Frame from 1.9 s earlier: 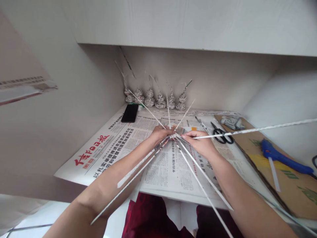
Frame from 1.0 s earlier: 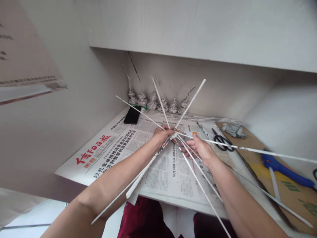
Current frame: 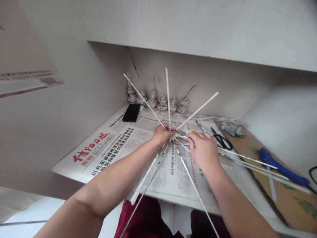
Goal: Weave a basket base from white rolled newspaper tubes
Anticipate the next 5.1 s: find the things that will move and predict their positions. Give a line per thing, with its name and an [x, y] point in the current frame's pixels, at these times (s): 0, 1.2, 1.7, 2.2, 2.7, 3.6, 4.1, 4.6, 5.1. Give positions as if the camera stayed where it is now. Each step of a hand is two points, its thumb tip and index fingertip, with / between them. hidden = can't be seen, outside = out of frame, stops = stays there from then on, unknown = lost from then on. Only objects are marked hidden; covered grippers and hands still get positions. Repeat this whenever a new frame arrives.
woven newspaper-tube basket base with spokes: [175, 135] [180, 137] [179, 138] [179, 137] [184, 136] [181, 144] stops
left hand: [175, 134]/[174, 130] [183, 135]/[178, 130] [184, 135]/[179, 131] [183, 132]/[178, 131] [181, 137]/[183, 129] [183, 141]/[181, 138] [184, 142]/[181, 137] stops
right hand: [189, 138]/[187, 138] [183, 137]/[183, 136] [182, 138]/[183, 137] [181, 139]/[182, 139] [187, 135]/[187, 136] [183, 137]/[186, 141] [191, 132]/[192, 129] [192, 131]/[192, 130] [184, 140]/[186, 142]

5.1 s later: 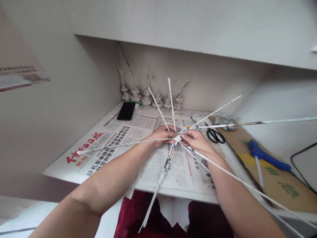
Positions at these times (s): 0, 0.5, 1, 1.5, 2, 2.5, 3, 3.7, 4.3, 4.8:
woven newspaper-tube basket base with spokes: [177, 139] [178, 141] [177, 141] [176, 141] [174, 143] [171, 137] [167, 122] [177, 136] [179, 139] [184, 137]
right hand: [180, 135]/[181, 138] [179, 137]/[182, 138] [180, 138]/[183, 140] [180, 140]/[182, 139] [180, 142]/[180, 139] [189, 128]/[189, 129] [186, 128]/[186, 134] [202, 118]/[199, 121] [178, 132]/[181, 135] [185, 134]/[187, 135]

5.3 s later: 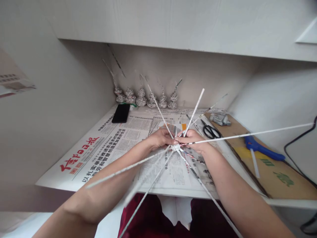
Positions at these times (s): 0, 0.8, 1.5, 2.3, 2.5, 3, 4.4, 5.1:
woven newspaper-tube basket base with spokes: [176, 147] [173, 142] [173, 142] [174, 142] [174, 142] [173, 143] [172, 139] [171, 139]
left hand: [180, 143]/[178, 140] [176, 137]/[174, 136] [176, 138]/[176, 138] [177, 138]/[176, 136] [177, 139]/[176, 136] [175, 139]/[171, 134] [174, 137]/[173, 132] [174, 136]/[172, 132]
right hand: [174, 139]/[177, 140] [176, 137]/[177, 137] [177, 134]/[175, 134] [174, 132]/[180, 135] [172, 132]/[179, 135] [173, 134]/[175, 135] [177, 137]/[176, 137] [178, 137]/[177, 136]

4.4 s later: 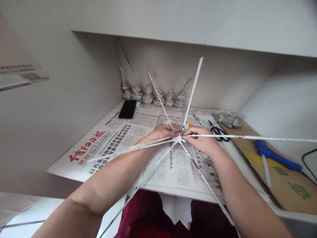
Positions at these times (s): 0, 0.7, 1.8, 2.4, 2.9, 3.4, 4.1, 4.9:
woven newspaper-tube basket base with spokes: [178, 139] [178, 139] [177, 139] [176, 138] [176, 135] [172, 123] [178, 127] [183, 137]
left hand: [181, 137]/[180, 132] [181, 136]/[179, 131] [182, 135]/[179, 134] [182, 133]/[177, 134] [181, 131]/[177, 131] [172, 121]/[169, 120] [179, 124]/[176, 121] [182, 133]/[181, 130]
right hand: [184, 137]/[183, 137] [185, 137]/[183, 136] [181, 136]/[180, 136] [187, 130]/[187, 127] [185, 132]/[184, 133] [194, 122]/[194, 126] [182, 124]/[175, 127] [183, 127]/[182, 126]

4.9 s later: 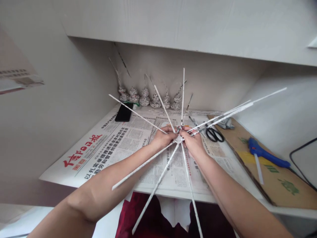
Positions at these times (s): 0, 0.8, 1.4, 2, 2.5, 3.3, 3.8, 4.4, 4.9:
left hand: [179, 135]/[177, 132] [179, 136]/[177, 135] [178, 134]/[174, 133] [177, 133]/[174, 134] [179, 134]/[175, 132] [177, 134]/[174, 131] [178, 135]/[174, 133] [177, 133]/[173, 131] [175, 132]/[171, 129]
right hand: [179, 129]/[178, 128] [180, 130]/[180, 127] [178, 132]/[182, 131] [178, 133]/[181, 131] [178, 133]/[180, 131] [173, 137]/[178, 137] [173, 138]/[178, 138] [175, 133]/[178, 132] [176, 133]/[179, 132]

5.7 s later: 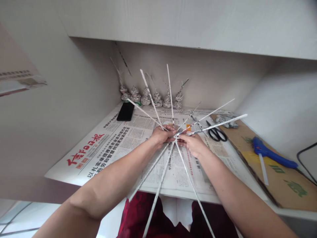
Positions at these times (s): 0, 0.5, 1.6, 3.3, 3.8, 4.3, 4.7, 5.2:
woven newspaper-tube basket base with spokes: [176, 137] [175, 137] [174, 137] [176, 136] [176, 135] [175, 135] [184, 133] [178, 142]
left hand: [180, 132]/[174, 131] [179, 134]/[173, 131] [177, 134]/[175, 133] [179, 134]/[175, 131] [177, 133]/[177, 129] [178, 132]/[174, 131] [181, 139]/[182, 126] [183, 134]/[180, 135]
right hand: [176, 135]/[180, 134] [175, 133]/[179, 133] [175, 135]/[177, 134] [177, 130]/[181, 132] [177, 133]/[179, 130] [175, 133]/[179, 132] [186, 130]/[189, 126] [180, 137]/[180, 130]

